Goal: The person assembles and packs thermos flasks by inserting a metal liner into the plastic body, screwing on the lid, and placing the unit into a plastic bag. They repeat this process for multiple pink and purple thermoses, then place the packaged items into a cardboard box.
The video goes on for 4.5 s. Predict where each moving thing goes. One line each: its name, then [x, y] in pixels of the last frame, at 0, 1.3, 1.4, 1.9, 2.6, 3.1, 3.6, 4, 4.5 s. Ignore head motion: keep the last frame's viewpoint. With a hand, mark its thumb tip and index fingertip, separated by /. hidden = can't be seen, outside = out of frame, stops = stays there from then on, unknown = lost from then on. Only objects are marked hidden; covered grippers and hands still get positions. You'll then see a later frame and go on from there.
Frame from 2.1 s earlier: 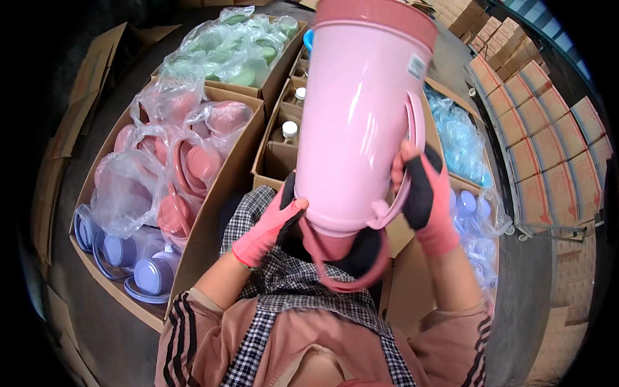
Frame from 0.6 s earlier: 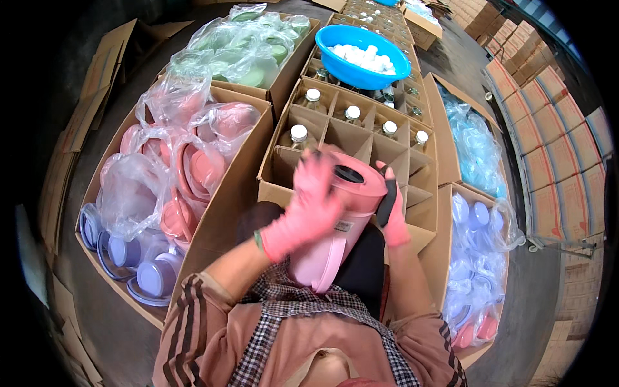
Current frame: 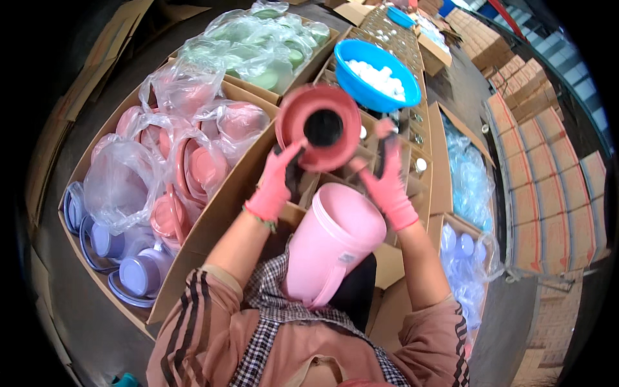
pink thermos body: [331, 247] [331, 247] [331, 247] [331, 247] [318, 247] [313, 255] [305, 256] [309, 262] [301, 272]
dark pink base cap with black center: [319, 127] [230, 157] [225, 158] [247, 127] [256, 173] [351, 187] [339, 201] [350, 211] [349, 219]
silver thermos liner: hidden [360, 111] [364, 109] [361, 126] [338, 216] [341, 225] hidden hidden hidden
left hand: [302, 145]/[307, 133] [255, 150]/[272, 147] [261, 151]/[278, 149] [297, 124]/[313, 125] [293, 168]/[312, 168] [316, 190]/[322, 151] [306, 191]/[309, 172] [320, 229]/[322, 185] [299, 262]/[325, 220]
right hand: [361, 161]/[375, 127] [417, 109]/[425, 101] [437, 112]/[442, 107] [387, 201]/[386, 189] [347, 234]/[349, 212] [393, 179]/[374, 173] [380, 197]/[364, 190] [384, 209]/[377, 194] [356, 268]/[370, 241]

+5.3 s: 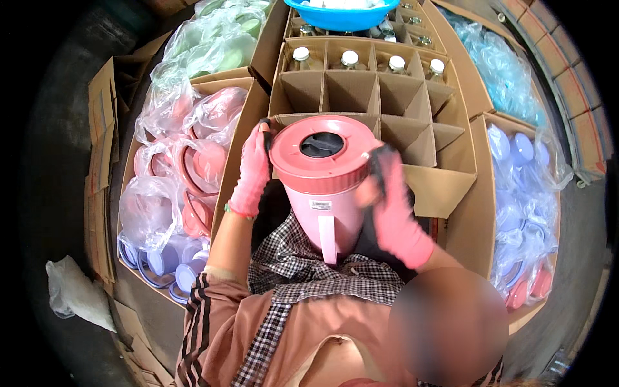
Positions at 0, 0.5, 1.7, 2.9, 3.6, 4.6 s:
pink thermos body: [324, 211] [349, 207] [341, 214] [328, 230] [334, 234] [334, 234]
dark pink base cap with black center: [322, 150] [342, 152] [346, 177] [328, 186] [323, 193] [323, 193]
clear plastic bag: [152, 211] [152, 211] [152, 211] [125, 226] [166, 187] [292, 144]
left hand: [270, 132]/[275, 120] [307, 145]/[292, 121] [303, 147]/[332, 149] [170, 177]/[131, 173] [289, 269]/[291, 238] [264, 234]/[265, 216]
right hand: [367, 159]/[376, 135] [386, 117]/[367, 111] [353, 177]/[351, 171] [303, 209]/[280, 164] [254, 240]/[245, 190] [413, 224]/[406, 207]

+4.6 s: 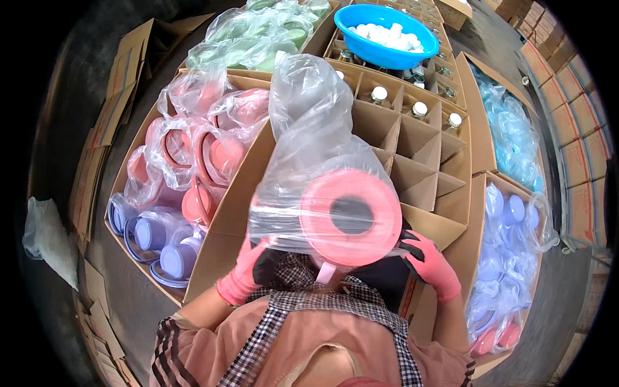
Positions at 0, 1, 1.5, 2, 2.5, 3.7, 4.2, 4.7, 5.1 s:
pink thermos body: [339, 253] [349, 234] [309, 150] [266, 181] [171, 200] [111, 210] [156, 197] [161, 180] [161, 180]
dark pink base cap with black center: [350, 216] [350, 201] [279, 47] [185, 110] [78, 186] hidden hidden hidden hidden
clear plastic bag: [314, 160] [351, 136] [315, 117] [269, 139] [171, 167] [102, 218] [162, 202] [159, 184] [159, 184]
left hand: [267, 236]/[271, 220] [328, 277]/[323, 268] [243, 182]/[258, 170] [242, 235]/[250, 223] [173, 253]/[174, 247] [125, 234]/[119, 226] [141, 208]/[147, 205] [132, 192]/[135, 195] [150, 189]/[150, 188]
right hand: [405, 257]/[402, 241] [375, 209]/[373, 196] [374, 219]/[377, 202] [343, 305]/[335, 278] [306, 234]/[301, 211] [77, 162]/[78, 168] [161, 208]/[151, 170] [294, 199]/[291, 169] [349, 255]/[350, 234]

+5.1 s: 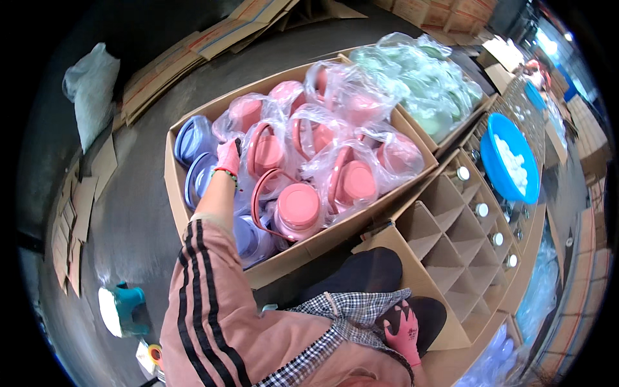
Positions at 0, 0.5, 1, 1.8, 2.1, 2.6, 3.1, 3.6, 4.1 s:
pink thermos body: [244, 114] [280, 82] [483, 308] [384, 301] [390, 297] [467, 353] [446, 361] [425, 335] [452, 345]
clear plastic bag: [240, 119] [317, 35] [558, 364] [399, 309] [406, 311] [456, 312] [435, 319] [417, 299] [422, 308]
dark pink thermos cup lid: [245, 109] [316, 1] [529, 269] [357, 241] [380, 229] [517, 355] outside [476, 375] [491, 381]
left hand: [237, 139]/[236, 137] [272, 1]/outside unknown
right hand: [388, 323]/[400, 308] [400, 301]/[415, 283] [477, 298]/[478, 275] [407, 328]/[427, 307] [408, 329]/[425, 315] outside/[553, 360] outside/[501, 381] [497, 386]/[484, 386] [391, 385]/[407, 366]

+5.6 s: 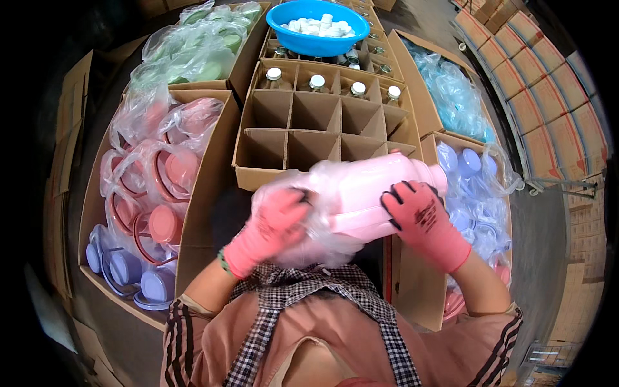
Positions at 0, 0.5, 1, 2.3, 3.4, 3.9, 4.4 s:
pink thermos body: [363, 198] [428, 77] [316, 194] [304, 212] stops
clear plastic bag: [300, 218] [141, 97] [104, 144] [304, 163] [235, 80] [190, 66] [200, 98]
dark pink base cap with black center: hidden [213, 139] [154, 231] [244, 149] [303, 180] [291, 134] [315, 95]
left hand: [300, 228]/[306, 209] [84, 138]/[68, 128] [77, 182]/[42, 176] [220, 138]/[212, 137] unknown
right hand: [397, 225]/[388, 199] [390, 181]/[410, 165] [311, 258]/[317, 243] [402, 215]/[404, 200] [362, 173]/[356, 150] [348, 157]/[329, 143] [386, 145]/[376, 142]

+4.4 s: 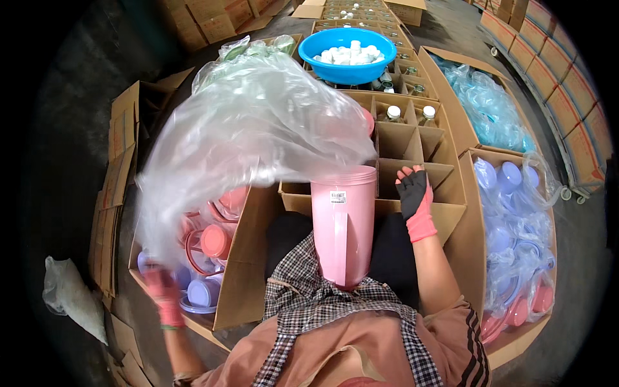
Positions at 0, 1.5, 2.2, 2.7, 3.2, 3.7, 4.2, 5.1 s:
clear plastic bag: [247, 131] [261, 192] [256, 188] stops
dark pink base cap with black center: [350, 124] [350, 124] [349, 109] [326, 105] [312, 121] [319, 121] [282, 141] [281, 154]
silver thermos liner: [393, 115] [393, 115] [393, 115] [393, 115] [393, 115] [397, 121] [395, 80] [356, 139]
left hand: [164, 273]/[161, 264] [253, 251]/[249, 247] [268, 174]/[285, 166] [331, 135]/[322, 120] [308, 134]/[305, 130] [311, 138]/[310, 129] [284, 138]/[296, 128] [278, 143]/[285, 138]
right hand: [420, 167]/[412, 165] [367, 146]/[361, 140] [401, 122]/[384, 111] [349, 138]/[353, 109] [396, 81]/[392, 91] [391, 128]/[400, 113] [420, 62]/[436, 53] [382, 132]/[385, 125]

